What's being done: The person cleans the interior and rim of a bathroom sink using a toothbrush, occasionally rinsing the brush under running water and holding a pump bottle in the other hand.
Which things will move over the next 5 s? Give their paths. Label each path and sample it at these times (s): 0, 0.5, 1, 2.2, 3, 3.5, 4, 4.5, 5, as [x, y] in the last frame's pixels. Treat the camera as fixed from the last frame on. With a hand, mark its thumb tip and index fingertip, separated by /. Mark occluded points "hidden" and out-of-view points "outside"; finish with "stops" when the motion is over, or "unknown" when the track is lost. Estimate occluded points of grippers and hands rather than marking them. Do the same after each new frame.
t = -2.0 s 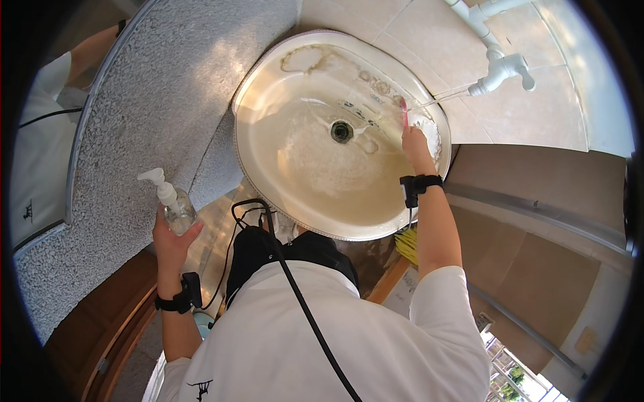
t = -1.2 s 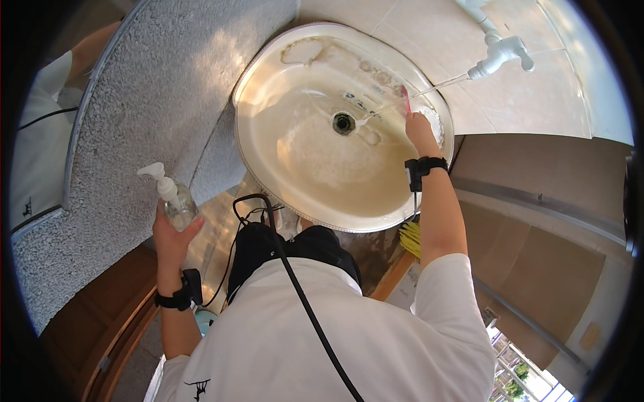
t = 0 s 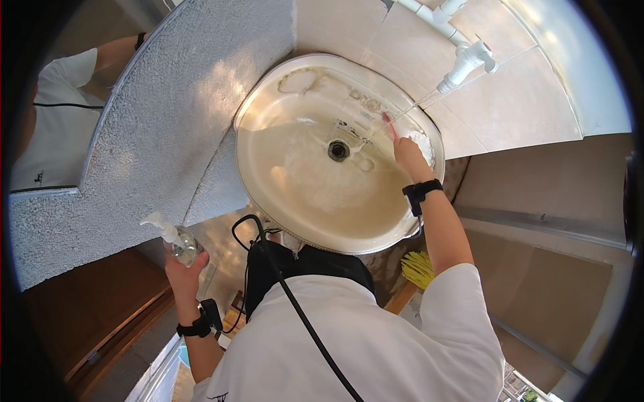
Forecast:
pink toothbrush: [390, 128] [396, 140] [406, 127] [374, 107] [369, 101] [364, 96] [348, 104] [378, 120] [356, 111]
clear pump bottle with white top: [180, 242] [181, 246] [178, 232] [179, 223] [176, 230] [177, 230] [178, 233] [183, 230] [183, 225]
left hand: [202, 251]/[181, 233] [203, 254]/[183, 237] [200, 244]/[182, 227] [199, 238]/[184, 216] [194, 244]/[180, 223] [195, 245]/[181, 223] [197, 247]/[183, 226] [200, 245]/[187, 224] [201, 239]/[185, 217]
right hand: [396, 142]/[399, 145] [403, 145]/[407, 149] [405, 138]/[407, 150] [370, 121]/[372, 125] [372, 113]/[374, 119] [374, 108]/[374, 115] [353, 120]/[359, 123] [376, 132]/[379, 138] [359, 127]/[362, 130]

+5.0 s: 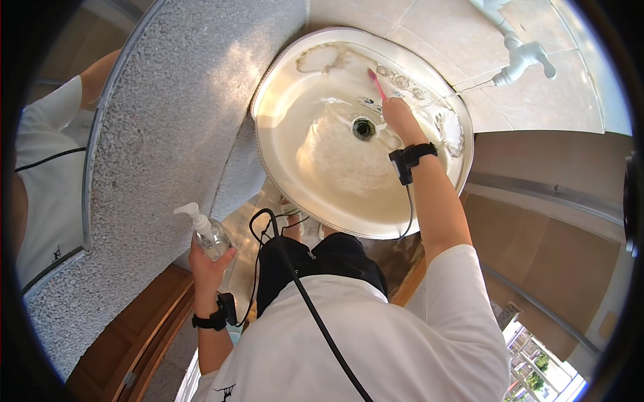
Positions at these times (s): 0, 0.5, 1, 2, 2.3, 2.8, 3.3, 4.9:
pink toothbrush: [378, 86] [417, 95] [402, 92] [386, 77] [392, 82] [414, 98] [394, 104] [418, 108]
right hand: [382, 103]/[385, 105] [412, 110]/[415, 113] [403, 106]/[405, 110] [386, 93]/[387, 96] [390, 96]/[394, 99] [419, 109]/[415, 120] [406, 113]/[413, 123] [431, 110]/[442, 111]

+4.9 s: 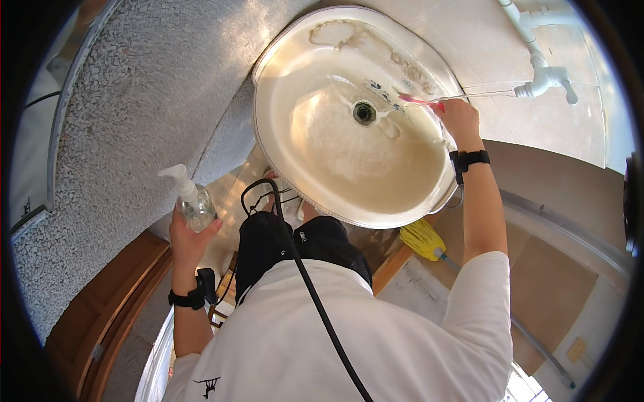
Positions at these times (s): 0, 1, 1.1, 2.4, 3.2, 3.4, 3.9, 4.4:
pink toothbrush: [423, 102] [423, 119] [425, 120] [414, 76] [415, 94] [430, 103] [431, 99] [436, 137]
clear pump bottle with white top: [194, 203] [190, 202] [190, 203] [181, 207] [185, 206] [189, 200] [192, 198] [196, 192]
left hand: [217, 220]/[196, 193] [213, 218]/[191, 192] [213, 218]/[192, 191] [205, 221]/[183, 196] [209, 220]/[188, 195] [212, 215]/[190, 189] [215, 214]/[193, 187] [219, 211]/[198, 183]
right hand: [435, 106]/[446, 110] [431, 127]/[428, 139] [432, 130]/[429, 142] [412, 83]/[413, 92] [417, 103]/[418, 117] [432, 109]/[430, 122] [431, 107]/[427, 118] [433, 151]/[432, 156]

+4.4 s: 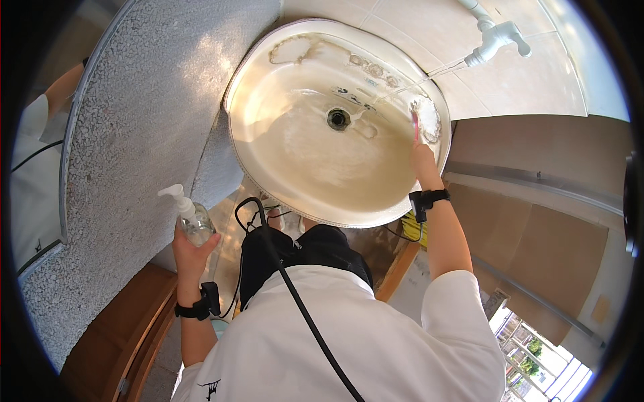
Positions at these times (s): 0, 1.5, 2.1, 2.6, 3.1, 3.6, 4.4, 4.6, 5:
pink toothbrush: [417, 128] [413, 121] [434, 173] [437, 151] [290, 62] [322, 64] [375, 70] [386, 73] [394, 82]
clear pump bottle with white top: [193, 219] hidden [193, 213] [196, 211] [184, 237] [181, 240] [191, 224] stops
right hand: [416, 142]/[417, 148] [413, 130]/[412, 144] [438, 181]/[438, 191] [432, 164]/[432, 171] [297, 79]/[298, 81] [331, 79]/[332, 84] [375, 81]/[378, 90] [383, 85]/[386, 92] [390, 95]/[395, 102]

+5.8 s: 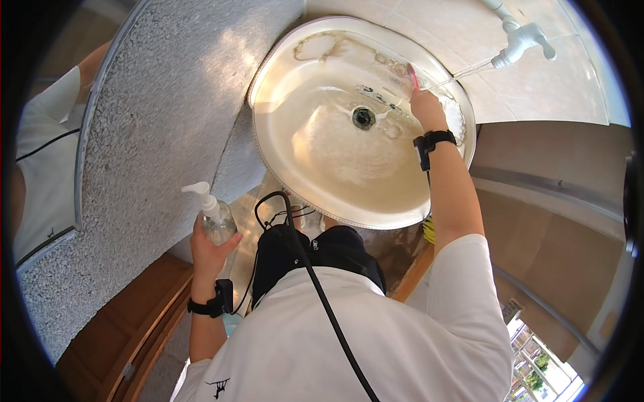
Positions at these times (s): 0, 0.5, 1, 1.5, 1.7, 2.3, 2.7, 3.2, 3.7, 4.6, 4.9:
pink toothbrush: [414, 78] [376, 68] [414, 79] [377, 73] [395, 68] [423, 89] [421, 90] [413, 93] [401, 84] [411, 90] [402, 86]
right hand: [407, 88]/[414, 97] [386, 82]/[388, 88] [413, 85]/[417, 98] [386, 81]/[391, 90] [395, 80]/[397, 87] [421, 97]/[424, 110] [418, 101]/[425, 111] [417, 104]/[423, 115] [403, 97]/[406, 111] [412, 98]/[417, 112] [409, 96]/[415, 108]

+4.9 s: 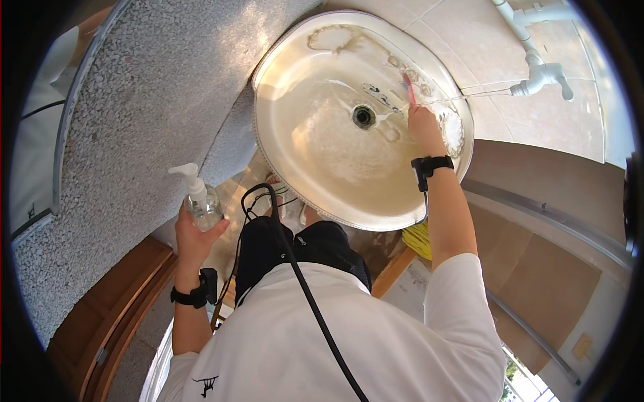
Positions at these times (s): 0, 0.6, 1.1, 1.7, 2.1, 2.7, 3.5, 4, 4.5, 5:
pink toothbrush: [411, 91] [399, 100] [411, 91] [409, 94] [405, 93] [416, 107] [420, 104] [419, 85] [408, 87] [417, 88]
right hand: [416, 102]/[419, 114] [410, 109]/[418, 118] [426, 98]/[434, 101] [425, 101]/[435, 107] [422, 98]/[433, 104] [430, 112]/[439, 119] [428, 109]/[437, 116] [417, 99]/[421, 102] [407, 95]/[410, 105] [410, 94]/[416, 105]

